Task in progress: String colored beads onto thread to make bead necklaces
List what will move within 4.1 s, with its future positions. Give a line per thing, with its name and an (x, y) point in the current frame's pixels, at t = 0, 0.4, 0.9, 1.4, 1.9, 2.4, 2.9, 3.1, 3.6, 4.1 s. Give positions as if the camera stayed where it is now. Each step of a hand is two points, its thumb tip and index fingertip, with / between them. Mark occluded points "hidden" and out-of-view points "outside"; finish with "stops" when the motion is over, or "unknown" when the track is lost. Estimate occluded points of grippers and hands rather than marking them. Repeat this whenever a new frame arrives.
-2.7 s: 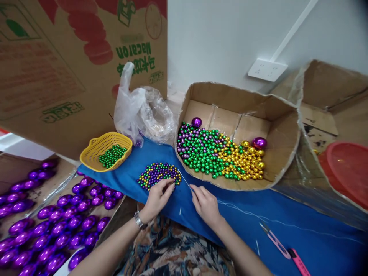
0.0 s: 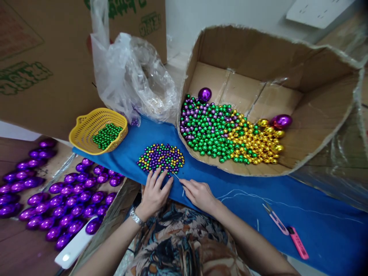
long beading needle: (178, 178) (176, 177) (181, 177) (180, 178) (180, 176) (181, 175) (180, 174) (184, 173) stops
left hand: (167, 187)/(174, 179) (170, 183)/(175, 175) (173, 182)/(177, 173) (172, 182)/(175, 174) (174, 183)/(177, 174) (174, 178)/(178, 169) (174, 180)/(177, 172) (175, 178)/(178, 170) (179, 173)/(183, 165) (179, 175)/(181, 167)
right hand: (186, 188)/(179, 180) (185, 189)/(178, 179) (190, 189)/(183, 181) (188, 189)/(182, 182) (187, 188)/(181, 178) (189, 187)/(183, 178) (187, 185)/(182, 175) (190, 184)/(186, 174) (191, 183)/(187, 173) (188, 181)/(185, 172)

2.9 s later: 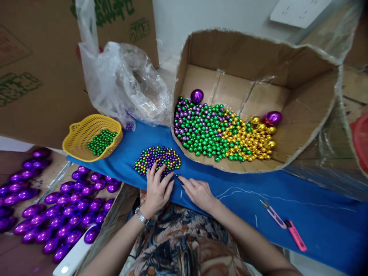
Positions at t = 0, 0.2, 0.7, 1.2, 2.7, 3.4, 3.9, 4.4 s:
long beading needle: (177, 176) (181, 174) (182, 173) (181, 173) (189, 175) (187, 175) (183, 173) (178, 171)
left hand: (171, 182)/(174, 174) (172, 180)/(174, 172) (176, 175)/(179, 167) (176, 176)/(177, 168) (179, 177)/(184, 169) (178, 178)/(183, 171) (176, 180)/(181, 172) (170, 173)/(173, 167)
right hand: (184, 186)/(179, 176) (188, 185)/(183, 175) (188, 183)/(183, 175) (186, 182)/(182, 173) (194, 185)/(190, 176) (191, 186)/(188, 176) (187, 184)/(184, 173) (183, 181)/(180, 173)

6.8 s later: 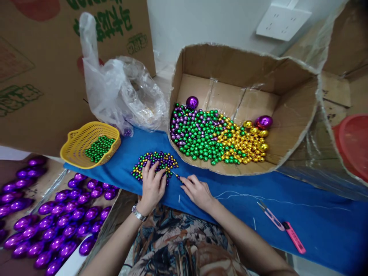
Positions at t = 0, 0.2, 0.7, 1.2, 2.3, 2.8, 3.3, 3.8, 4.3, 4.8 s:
long beading needle: (177, 176) (176, 177) (176, 177) (174, 177) (179, 173) (179, 173) (177, 178) (172, 180) (173, 182) (159, 178)
white thread with colored beads: (234, 193) (234, 193) (234, 193) (234, 193) (234, 193) (234, 193) (190, 187) (190, 189) (185, 188) (219, 192)
left hand: (165, 176)/(166, 170) (166, 179)/(169, 173) (167, 181)/(170, 175) (168, 182)/(172, 176) (170, 176)/(173, 170) (173, 174)/(176, 169) (168, 170)/(168, 172) (163, 172)/(163, 174) (168, 177)/(168, 180) (151, 174)/(152, 177)
right hand: (183, 186)/(180, 178) (183, 188)/(181, 180) (183, 189)/(180, 181) (180, 189)/(177, 180) (184, 182)/(182, 174) (181, 183)/(180, 174) (181, 190)/(182, 175) (185, 192)/(184, 179) (175, 191)/(175, 177) (217, 191)/(218, 188)

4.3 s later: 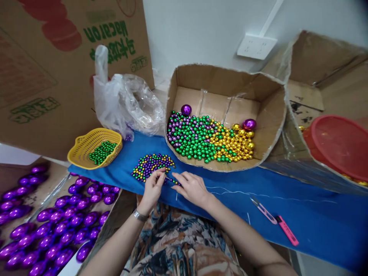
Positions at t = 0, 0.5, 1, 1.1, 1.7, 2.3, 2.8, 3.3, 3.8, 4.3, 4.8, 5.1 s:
long beading needle: (170, 179) (158, 176) (168, 184) (171, 184) (178, 175) (176, 176) (175, 175) (192, 176) (188, 179) stops
white thread with colored beads: (181, 185) (214, 188) (224, 195) stops
left hand: (165, 174)/(166, 178) (150, 172)/(151, 176) (161, 179)/(163, 183) (162, 183)/(163, 186) (160, 184)/(162, 175) (167, 179)/(170, 170) (169, 176)/(171, 169) (183, 184)/(188, 177) (178, 182)/(182, 175) (179, 181)/(183, 175) stops
right hand: (172, 187)/(172, 176) (212, 188)/(213, 186) (179, 191)/(172, 187) (181, 189)/(174, 185) (184, 182)/(182, 179) (182, 183)/(179, 179) (182, 183)/(178, 177) (198, 185)/(195, 180) (195, 188)/(191, 183) stops

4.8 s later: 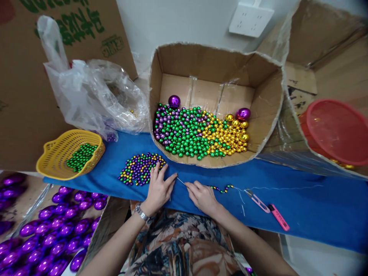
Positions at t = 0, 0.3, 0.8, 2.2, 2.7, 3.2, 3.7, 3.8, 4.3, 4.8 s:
long beading needle: (181, 181) (181, 180) (172, 176) (167, 175) (167, 175) (168, 175) (165, 173) (166, 175) (167, 179) (166, 175)
left hand: (172, 181)/(177, 174) (172, 181)/(177, 174) (167, 186)/(170, 181) (159, 180)/(161, 173) (160, 180)/(162, 173) (160, 180)/(163, 173) (160, 180)/(162, 173) (158, 181)/(160, 174) (160, 182)/(163, 175) (157, 180)/(159, 173)
right hand: (189, 189)/(184, 184) (190, 189)/(185, 183) (183, 186)/(174, 176) (176, 184)/(170, 176) (177, 185)/(170, 177) (178, 184)/(171, 177) (175, 182)/(168, 175) (176, 183)/(169, 177) (177, 186)/(170, 179) (173, 183)/(169, 176)

